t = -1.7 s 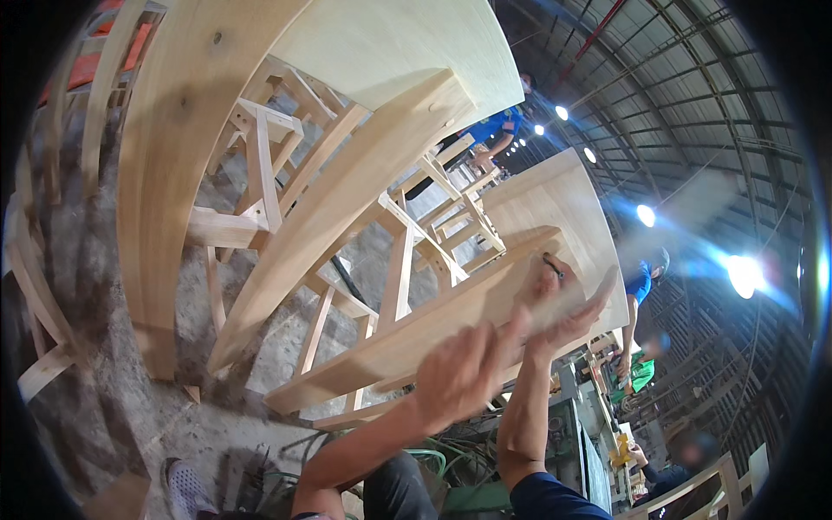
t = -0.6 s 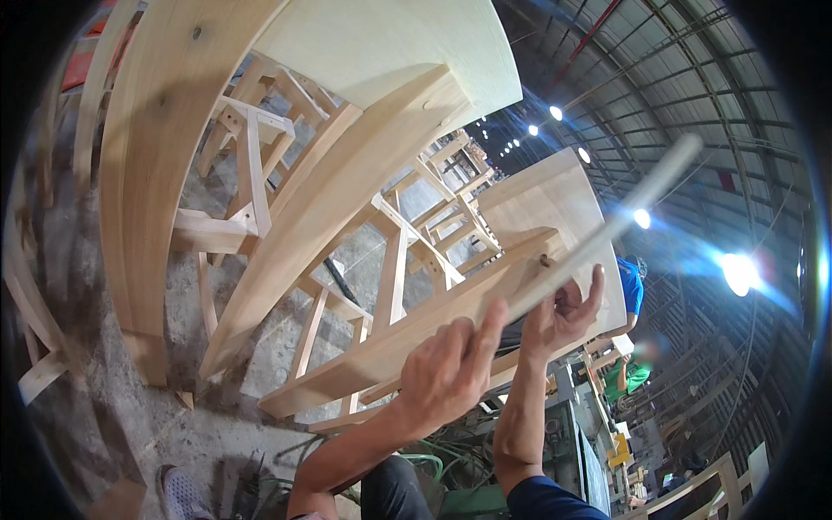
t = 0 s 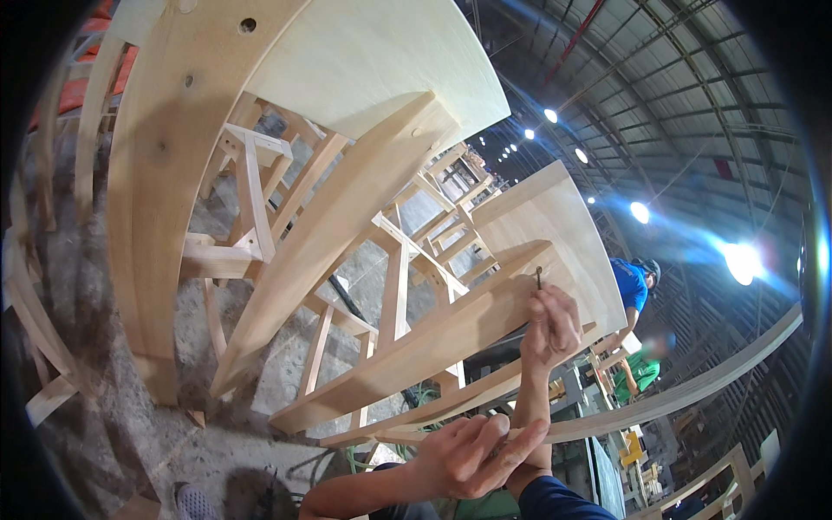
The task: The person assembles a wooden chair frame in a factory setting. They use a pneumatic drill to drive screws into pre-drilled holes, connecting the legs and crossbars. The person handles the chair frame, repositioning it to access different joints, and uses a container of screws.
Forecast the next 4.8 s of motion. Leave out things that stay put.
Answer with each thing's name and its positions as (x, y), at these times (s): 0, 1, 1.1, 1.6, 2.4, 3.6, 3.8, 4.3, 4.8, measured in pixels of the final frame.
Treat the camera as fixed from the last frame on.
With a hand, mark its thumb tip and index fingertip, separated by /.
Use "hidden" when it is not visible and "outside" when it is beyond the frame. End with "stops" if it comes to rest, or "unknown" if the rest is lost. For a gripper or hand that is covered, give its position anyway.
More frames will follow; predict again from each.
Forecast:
long thin wooden stick: (637, 412) (609, 288) (575, 276) (643, 355) (587, 267) (573, 399) (581, 440) (568, 482) (558, 466)
pneumatic drill: (266, 500) (266, 500) (266, 500) (266, 500) (266, 500) (266, 500) (270, 501) (278, 501) (281, 509)
left hand: (511, 441)/(539, 421) (485, 367)/(513, 334) (479, 361)/(502, 323) (499, 370)/(526, 340) (461, 359)/(480, 327) (490, 450)/(505, 414) (394, 463)/(372, 465) (291, 496)/(273, 488) (287, 510)/(264, 484)
right hand: (531, 298)/(537, 290) (542, 279)/(593, 264) (542, 280)/(597, 264) (547, 280)/(598, 262) (547, 281)/(551, 271) (573, 407)/(554, 410) (602, 431)/(588, 433) (563, 473)/(562, 476) (536, 470)/(541, 471)

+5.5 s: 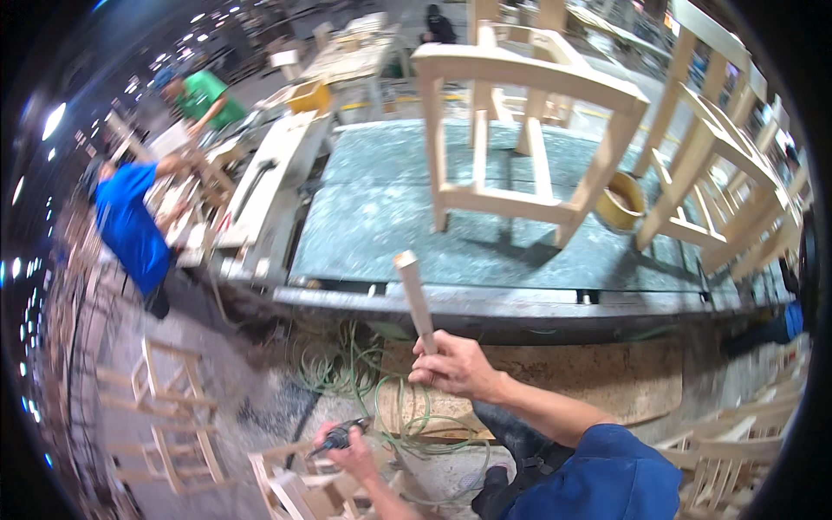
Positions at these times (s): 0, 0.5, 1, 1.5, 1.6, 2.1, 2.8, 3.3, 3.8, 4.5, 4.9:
long thin wooden stick: (424, 325) (597, 232) (636, 177) (603, 65) (590, 73) (545, 94) (535, 112) (542, 85) (559, 70) (571, 66) (531, 57)
pneumatic drill: (338, 437) (369, 324) (396, 223) (406, 237) (403, 238) (412, 243) stops
single dark screw: hidden hidden hidden hidden (585, 48) (527, 59) hidden hidden hidden hidden hidden
left hand: (352, 432)/(332, 428) (382, 313)/(361, 302) (406, 225)/(389, 218) (410, 249)/(383, 236) (403, 254)/(375, 241) (447, 64)/(426, 48) (582, 67)/(590, 55) (621, 113)/(638, 107) (620, 112)/(631, 104) (632, 82)/(648, 79) (597, 72)/(609, 68)
right hand: (417, 378)/(420, 367) (582, 255)/(592, 246) (620, 199)/(625, 198) (583, 47)/(588, 55) (567, 43)/(574, 57) (516, 48)/(529, 61) (517, 53)/(525, 62) (516, 38)/(524, 47) (629, 44)/(625, 55) (675, 163)/(671, 164) (647, 186)/(647, 186)

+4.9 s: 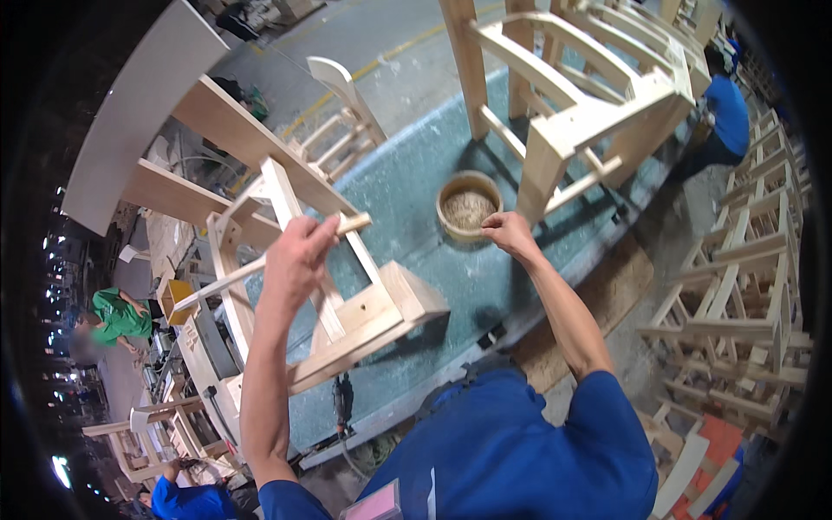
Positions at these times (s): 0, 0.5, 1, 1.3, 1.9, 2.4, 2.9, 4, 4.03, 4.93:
long thin wooden stick: (266, 263) (270, 262) (270, 262) (270, 262) (270, 262) (246, 274) (240, 247) (243, 237) stops
pneumatic drill: (342, 398) (342, 398) (342, 398) (342, 398) (342, 398) (347, 405) (391, 455) hidden hidden (511, 459)
wooden chair frame: (273, 266) (273, 266) (281, 284) (287, 297) (293, 335) stops
left hand: (330, 246)/(338, 222) (311, 361)/(279, 335) (235, 391)/(222, 376) (229, 401)/(240, 370) (321, 418)/(304, 421) (358, 416)/(345, 416) (405, 451)/(398, 452) (463, 443)/(455, 457) (470, 447)/(463, 461) (531, 452)/(525, 467)
right hand: (483, 229)/(484, 223) (519, 339)/(539, 336) (442, 251)/(427, 259) (435, 240)/(424, 256) (456, 220)/(459, 199) (268, 277)/(255, 262) (280, 231)/(274, 210) (478, 228)/(479, 226) (479, 232)/(479, 230) (475, 199)/(467, 206)

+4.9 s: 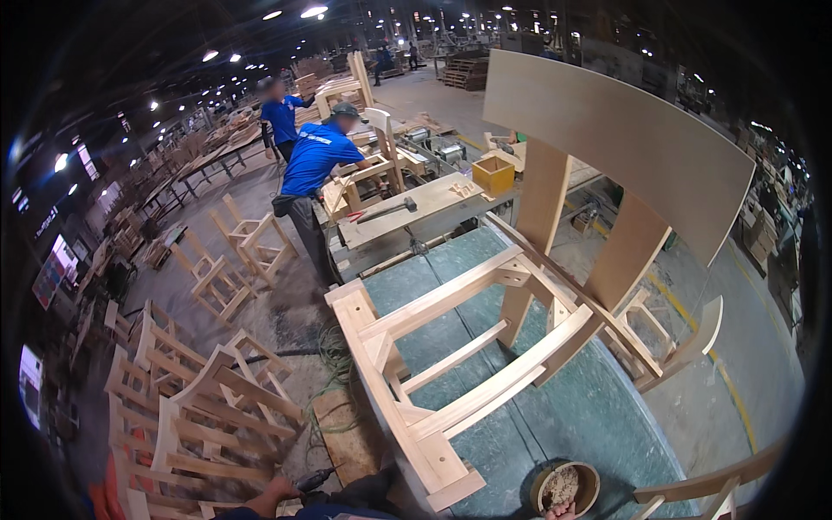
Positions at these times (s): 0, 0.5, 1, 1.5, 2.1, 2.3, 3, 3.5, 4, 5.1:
pneumatic drill: (309, 484) (310, 479) (290, 476) (251, 463) (252, 444) (263, 449) (266, 458) (232, 432) (318, 452) (455, 371)
handful of screws: (559, 510) (554, 509) (476, 508) (390, 491) (359, 433) (355, 424) (336, 421) hidden hidden hidden
left hand: (310, 502)/(295, 489) (310, 491)/(309, 485) (287, 482)/(285, 491) (240, 471)/(269, 480) (248, 479)/(258, 456) (257, 483)/(263, 469) (256, 480)/(268, 472) (222, 446)/(235, 435) (313, 452)/(325, 452) (446, 362)/(464, 371)
right hand: (575, 494)/(570, 485) (567, 497)/(566, 490) (486, 513)/(483, 507) (393, 477)/(391, 476) (369, 408)/(361, 406) (375, 401)/(361, 395) (348, 394)/(340, 401) (473, 422)/(459, 429) (603, 339)/(599, 359) (575, 342)/(597, 330)

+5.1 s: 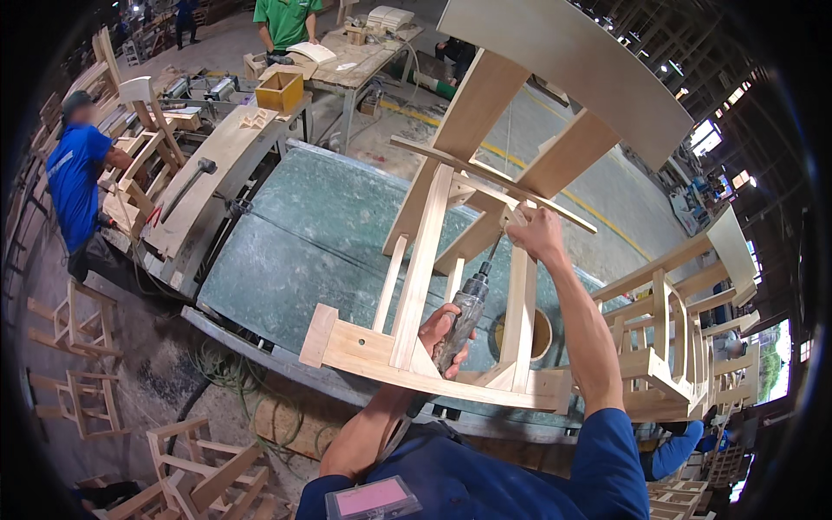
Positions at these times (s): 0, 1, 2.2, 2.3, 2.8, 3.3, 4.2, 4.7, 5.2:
pneumatic drill: (460, 318) (472, 315) (478, 310) (483, 311) (451, 311) (437, 314) (442, 315) (445, 307) (444, 303)
handful of screws: hidden hidden hidden hidden (528, 232) (488, 228) (471, 226) (468, 222) (473, 219)
left hand: (443, 317)/(459, 312) (458, 308)/(469, 305) (464, 303)/(475, 299) (465, 301)/(478, 298) (424, 306)/(443, 296) (412, 315)/(429, 305) (412, 316)/(430, 308) (415, 307)/(432, 297) (418, 301)/(434, 292)
right hand: (514, 230)/(519, 210) (513, 230)/(516, 216) (510, 223)/(513, 214) (526, 210)/(524, 210) (530, 204)/(517, 205) (482, 197)/(476, 207) (459, 204)/(460, 213) (458, 202)/(459, 207) (466, 191)/(468, 205)

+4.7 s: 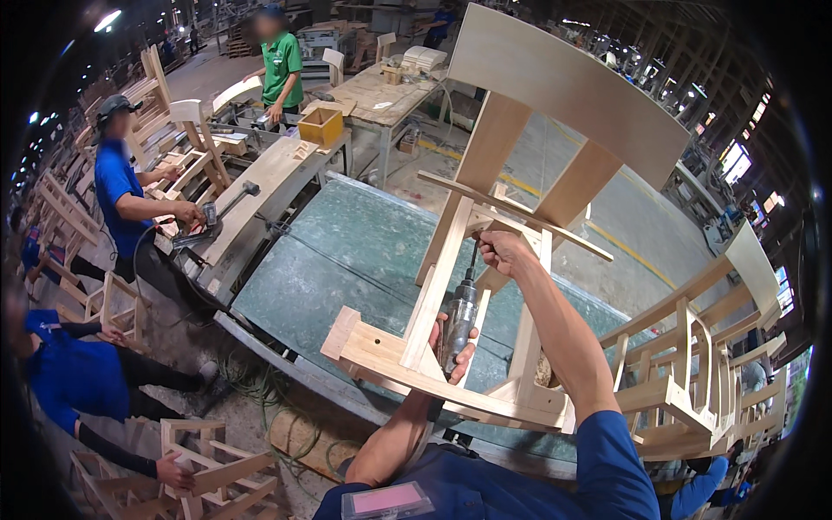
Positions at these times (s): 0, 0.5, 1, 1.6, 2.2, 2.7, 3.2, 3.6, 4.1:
pneumatic drill: (459, 325) (458, 321) (463, 323) (461, 321) (459, 319) (466, 316) (482, 328) (498, 332) (470, 338)
handful of screws: (487, 250) (492, 247) (483, 245) (479, 247) (477, 245) (489, 252) (552, 247) (553, 252) (555, 261)
left hand: (431, 323)/(447, 315) (434, 318)/(449, 310) (439, 317)/(454, 312) (435, 316)/(451, 309) (434, 314)/(450, 307) (441, 309)/(455, 301) (453, 322)/(470, 313) (467, 331)/(487, 325) (444, 327)/(467, 329)
right hand: (479, 231)/(479, 235) (485, 221)/(487, 234) (487, 210)/(488, 228) (485, 212)/(482, 229) (483, 213)/(480, 230) (492, 222)/(491, 232) (546, 224)/(532, 221) (562, 226)/(559, 228) (565, 228)/(556, 230)

